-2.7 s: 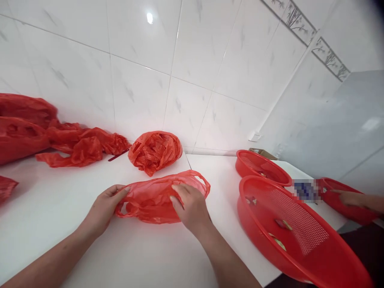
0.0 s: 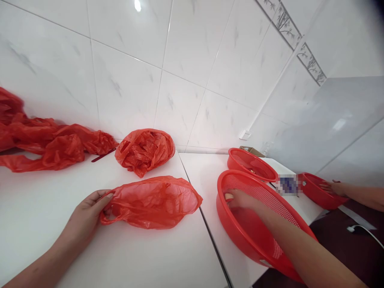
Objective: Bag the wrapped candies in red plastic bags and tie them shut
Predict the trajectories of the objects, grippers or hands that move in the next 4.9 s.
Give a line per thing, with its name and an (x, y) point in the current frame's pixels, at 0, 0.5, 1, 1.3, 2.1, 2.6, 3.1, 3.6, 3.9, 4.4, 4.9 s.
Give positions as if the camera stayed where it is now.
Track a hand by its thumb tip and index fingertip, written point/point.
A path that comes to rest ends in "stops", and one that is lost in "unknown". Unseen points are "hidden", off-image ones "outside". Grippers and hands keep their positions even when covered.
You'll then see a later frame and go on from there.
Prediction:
red plastic bag: (155, 203) (155, 205) (157, 206) (144, 209) (148, 202) (150, 203) (143, 209) (151, 205) (152, 205) (151, 198) (139, 201)
handful of red and gold wrapped candies: hidden hidden (223, 172) (160, 205) (154, 199) (156, 199) (149, 195) (155, 200) (155, 200) (151, 194) hidden
left hand: (116, 194)/(115, 197) (112, 194)/(113, 197) (110, 194)/(113, 197) (111, 195)/(113, 198) (114, 197)/(115, 198) (116, 199)/(114, 195) (115, 198)/(113, 195) (118, 202)/(116, 188) (121, 215)/(124, 190) (105, 173)/(104, 171) (72, 135)/(61, 145)

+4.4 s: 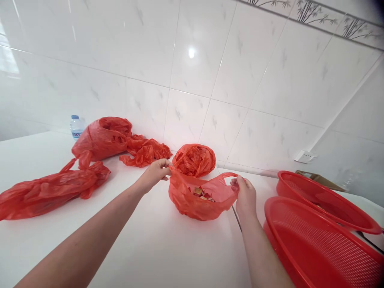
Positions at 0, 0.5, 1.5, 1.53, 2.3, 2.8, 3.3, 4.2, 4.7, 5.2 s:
red plastic bag: (200, 198) (195, 196) (196, 185) (195, 187) (190, 198) (189, 207) (188, 205) (192, 207) (192, 207) (195, 201)
left hand: (174, 171)/(173, 170) (165, 145)/(160, 149) unknown
right hand: (238, 175)/(235, 180) (245, 157)/(244, 162) (204, 176)/(200, 167) (201, 176)/(198, 168) (210, 176)/(195, 183) (189, 184)/(187, 194) (199, 179)/(185, 181) (187, 195)/(185, 188) (193, 190)/(191, 185) (208, 185)/(206, 181)

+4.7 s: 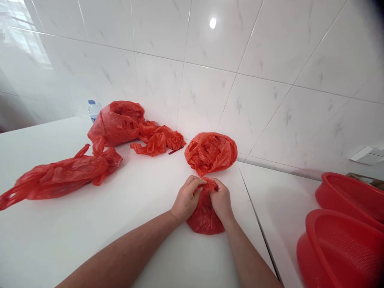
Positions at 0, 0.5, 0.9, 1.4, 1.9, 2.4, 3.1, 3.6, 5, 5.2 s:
red plastic bag: (205, 214) (209, 204) (214, 194) (205, 198) (138, 168) (29, 192) (21, 195) stops
left hand: (200, 189)/(208, 184) (198, 185)/(195, 188) (188, 175)/(185, 180) (205, 205)/(207, 183) (122, 166)/(132, 159) (93, 170)/(80, 159) (188, 183)/(197, 171) (198, 173)/(199, 153) (196, 170)/(197, 157) (205, 186)/(210, 177)
right hand: (207, 188)/(204, 181) (225, 182)/(223, 178) (237, 187)/(233, 183) (212, 184)/(209, 182) (210, 188)/(209, 186) (209, 189)/(206, 188) (201, 169)/(209, 156) (210, 168)/(213, 174) (276, 202)/(266, 204) (264, 199)/(257, 196)

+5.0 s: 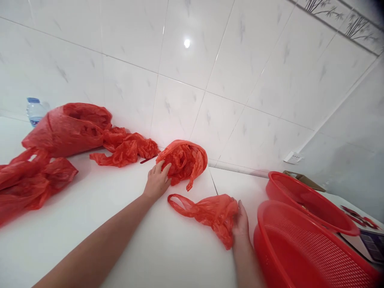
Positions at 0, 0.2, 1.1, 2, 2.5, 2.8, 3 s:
red plastic bag: (213, 214) (208, 211) (184, 193) (169, 189) (171, 192) (176, 194) (183, 198)
left hand: (170, 177)/(171, 164) (179, 193)/(183, 183) (172, 185)/(184, 194) (151, 180)/(159, 181) (157, 189)/(162, 187) (140, 182)/(139, 181) (148, 190)/(149, 186)
right hand: (238, 199)/(231, 202) (229, 198)/(224, 197) (183, 205)/(192, 196) (194, 204)/(199, 209) (176, 212)/(177, 215) (209, 202)/(208, 204) (212, 198)/(212, 202)

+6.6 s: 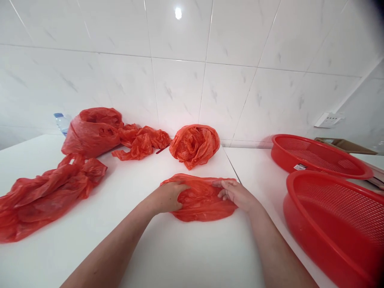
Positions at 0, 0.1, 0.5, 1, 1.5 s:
red plastic bag: (200, 199) (201, 199) (199, 188) (190, 182) (192, 181)
red plastic colander basket: (318, 158) (318, 158) (318, 158) (318, 158) (277, 165)
right hand: (221, 180)/(215, 183) (224, 179)/(218, 181) (230, 175)/(224, 174) unknown

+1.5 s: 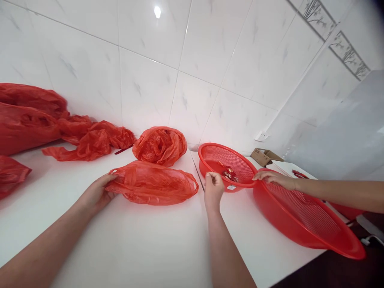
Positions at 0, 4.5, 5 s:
red plastic bag: (155, 184) hidden (161, 197)
red plastic colander basket: (227, 167) (229, 220) (229, 220)

